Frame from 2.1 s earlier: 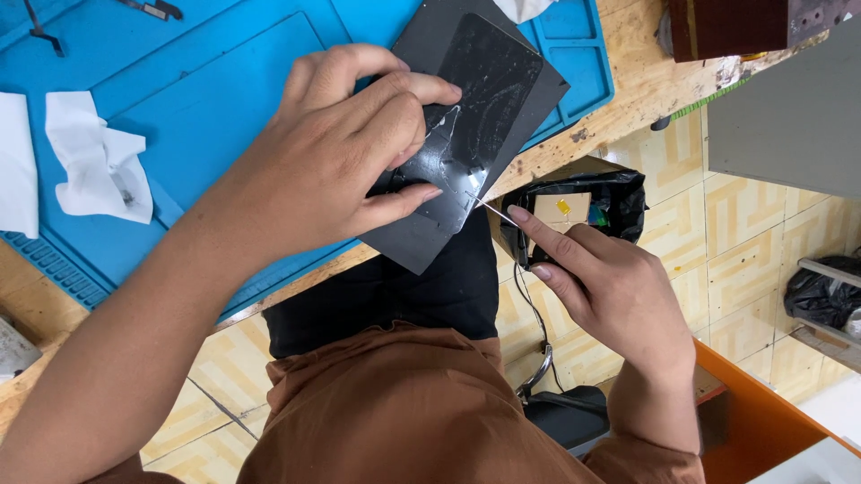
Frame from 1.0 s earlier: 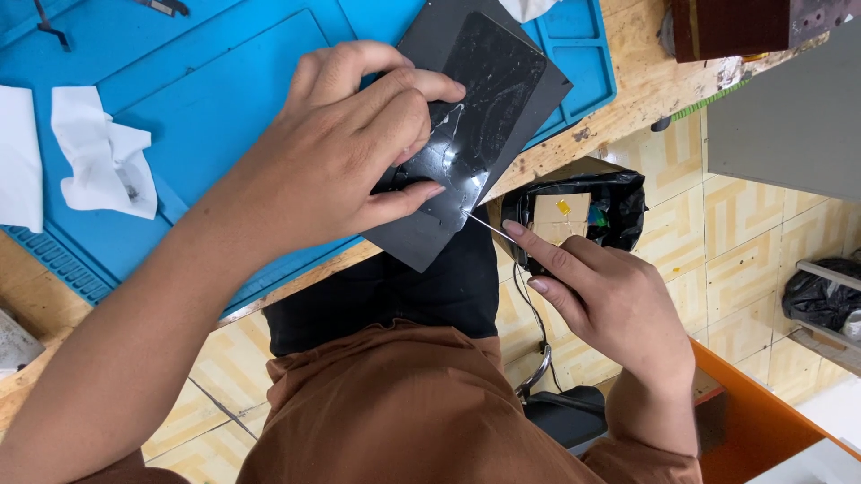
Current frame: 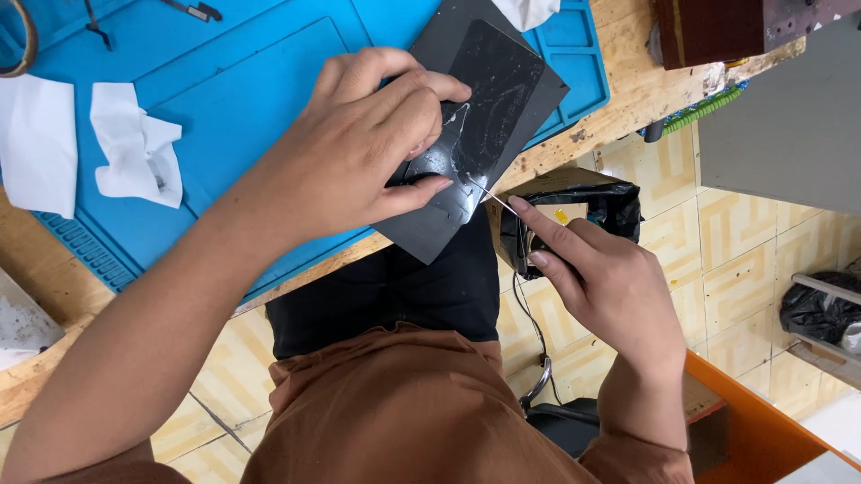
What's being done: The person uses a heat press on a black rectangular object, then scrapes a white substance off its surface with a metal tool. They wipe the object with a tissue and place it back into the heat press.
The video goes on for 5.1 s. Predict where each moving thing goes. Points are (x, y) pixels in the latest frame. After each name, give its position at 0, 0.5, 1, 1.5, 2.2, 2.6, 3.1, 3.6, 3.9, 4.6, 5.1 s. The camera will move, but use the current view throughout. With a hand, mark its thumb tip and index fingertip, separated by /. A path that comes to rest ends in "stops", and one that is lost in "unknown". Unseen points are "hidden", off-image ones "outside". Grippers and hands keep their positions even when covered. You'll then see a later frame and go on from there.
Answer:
black phone screen panel: (474, 121) (474, 120) (474, 118) (473, 113) (484, 116) (484, 116) (484, 116) (487, 106) stops
electric glue remover tool with metal rod: (543, 238) (542, 245) (542, 249) (541, 268) (574, 360) (585, 356) (604, 220) (561, 169) (554, 171) (544, 182) (542, 189)
left hand: (440, 177)/(407, 152) (438, 178)/(409, 152) (439, 178)/(409, 153) (440, 174)/(408, 156) (499, 353)/(500, 318) (490, 323)/(476, 302) (335, 44)/(342, 81) (441, 159)/(404, 114) (440, 159)/(437, 91) (439, 157)/(406, 118) (438, 156)/(416, 111)
right hand: (539, 252)/(520, 204) (536, 259)/(517, 209) (537, 263)/(518, 214) (532, 279)/(519, 229) (560, 370)/(524, 324) (571, 349)/(521, 313) (595, 230)/(589, 167) (545, 180)/(531, 121) (541, 180)/(523, 124) (533, 192)/(512, 134) (531, 199)/(509, 140)

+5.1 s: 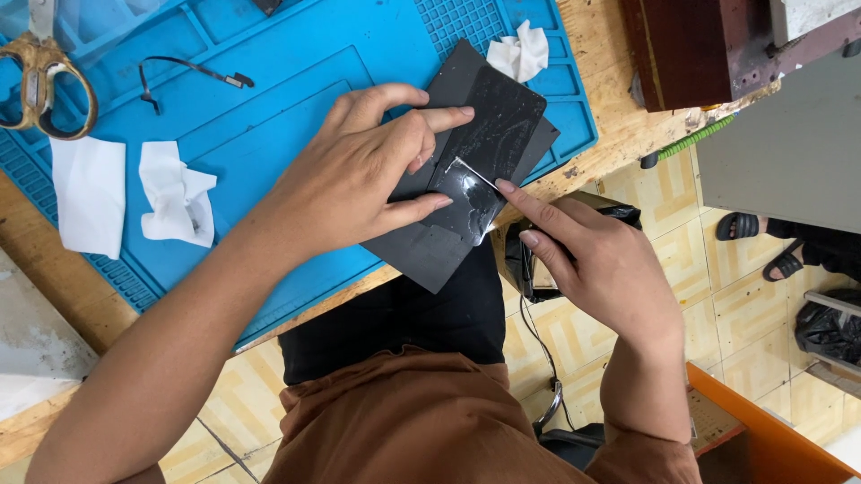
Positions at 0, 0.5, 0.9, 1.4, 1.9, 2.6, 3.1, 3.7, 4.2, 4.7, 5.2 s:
electric glue remover tool with metal rod: (537, 226) (537, 234) (536, 240) (541, 257) (543, 295) (599, 244) (536, 217) (536, 223) (538, 230) (541, 240) (544, 248)
left hand: (442, 199)/(421, 163) (441, 199)/(445, 144) (440, 200)/(454, 130) (441, 203)/(461, 126) (475, 260)/(449, 225) (343, 141)/(345, 159) (448, 202)/(419, 180) (445, 202)/(459, 142) (445, 202)/(462, 139) (444, 203)/(414, 182) (443, 204)/(415, 180)
right hand: (528, 235)/(506, 183) (528, 244)/(505, 192) (530, 249)/(508, 199) (530, 268)/(507, 218) (530, 304)/(496, 253) (590, 255)/(566, 206) (526, 226)/(503, 181) (524, 231)/(501, 187) (529, 237)/(504, 193) (534, 249)/(508, 204) (537, 257)/(512, 210)

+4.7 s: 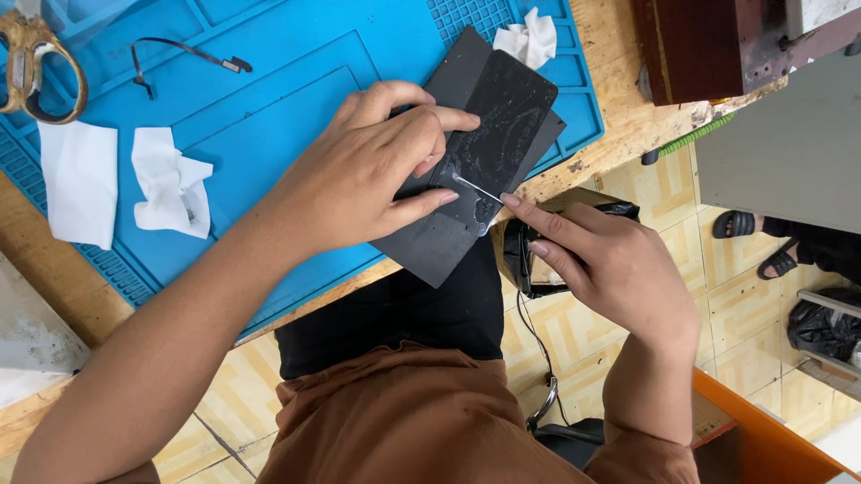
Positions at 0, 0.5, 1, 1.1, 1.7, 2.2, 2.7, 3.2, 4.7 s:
black phone screen panel: (487, 141) (487, 142) (489, 141) (488, 142) (487, 141) (488, 140) (488, 139) (488, 140) (499, 174)
electric glue remover tool with metal rod: (546, 235) (549, 244) (551, 252) (550, 252) (551, 259) (553, 263) (553, 264) (570, 266) (690, 464)
left hand: (448, 197)/(418, 174) (447, 197)/(419, 172) (447, 198)/(457, 146) (449, 198)/(459, 144) (446, 198)/(416, 173) (444, 196)/(416, 174) (444, 198)/(415, 172) (445, 198)/(415, 172) (523, 407)/(505, 406)
right hand: (538, 245)/(513, 198) (541, 253)/(517, 205) (544, 259)/(518, 214) (544, 260)/(518, 216) (546, 269)/(522, 224) (547, 272)/(525, 228) (548, 272)/(527, 228) (562, 273)/(545, 226) (677, 472)/(653, 426)

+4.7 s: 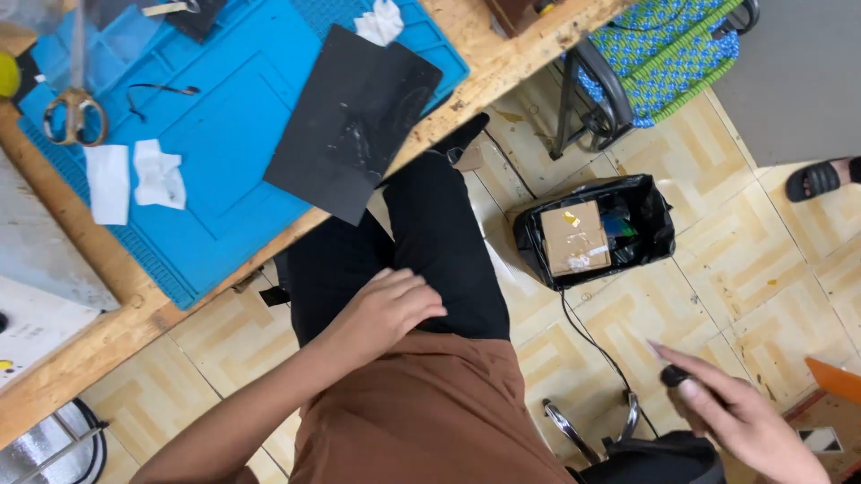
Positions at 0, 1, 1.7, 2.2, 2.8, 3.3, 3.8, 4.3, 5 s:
electric glue remover tool with metal rod: (689, 384) (216, 234) (187, 147) stops
small crumpled white tissue: (379, 23) (379, 23) (379, 23) (376, 21) outside outside outside (376, 22) (344, 133)
left hand: (449, 316)/(433, 318) (399, 302)/(401, 296) (260, 375)/(265, 361) (257, 11)/outside outside (325, 37)/outside (376, 161)/(294, 91) (382, 152)/(294, 101) (372, 198)/(264, 108)
right hand: (670, 392)/(642, 351) (192, 231)/(222, 189) (149, 179)/(132, 173) (359, 30)/outside outside outside outside (338, 22)/(333, 12) (324, 138)/(313, 130)

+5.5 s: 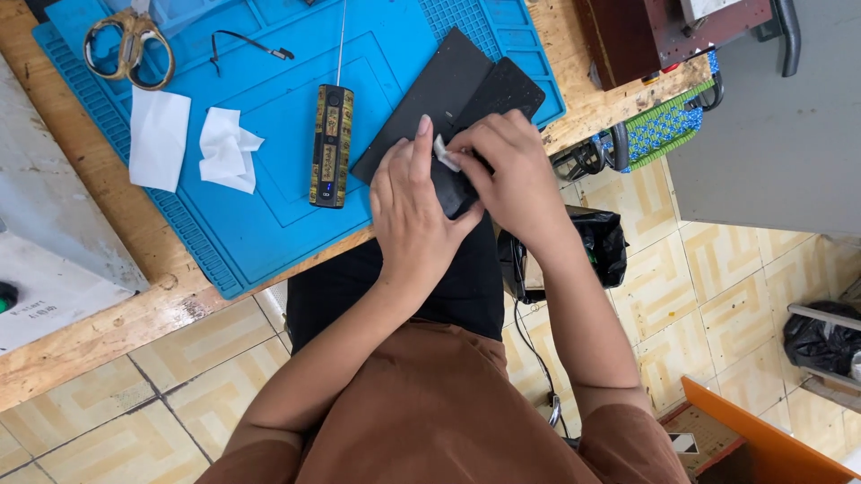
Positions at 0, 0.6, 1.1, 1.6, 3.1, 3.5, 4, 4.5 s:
small crumpled white tissue: (445, 152) (467, 136) outside (516, 41) (467, 175) (472, 172) (444, 151) (441, 160)
left hand: (483, 201)/(423, 126) (482, 195)/(422, 127) (491, 193)/(428, 139) (482, 197)/(419, 135) (472, 191)/(432, 140) (473, 192)/(431, 140) stops
right hand: (450, 157)/(450, 152) (476, 133)/(473, 130) outside (525, 50)/(530, 51) (474, 182)/(473, 178) (478, 179)/(478, 175) (450, 161)/(454, 161) (445, 153)/(446, 155)

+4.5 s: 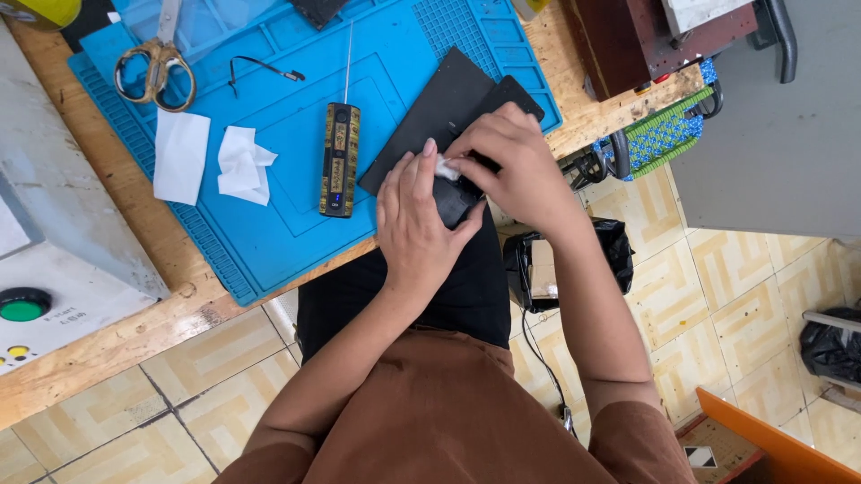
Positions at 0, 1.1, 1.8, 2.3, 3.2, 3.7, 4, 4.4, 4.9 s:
black phone screen panel: (482, 151) (601, 196) outside outside outside outside outside outside outside
small crumpled white tissue: (445, 168) outside stops
left hand: (479, 192)/(430, 151) (590, 272)/(526, 172) (502, 192)/(492, 128) (497, 187)/(487, 126) (560, 275)/(551, 233) (466, 271)/(455, 263) (450, 255)/(445, 260) (522, 300)/(522, 314) outside
right hand: (448, 159)/(450, 161) (643, 242)/(627, 159) outside unknown

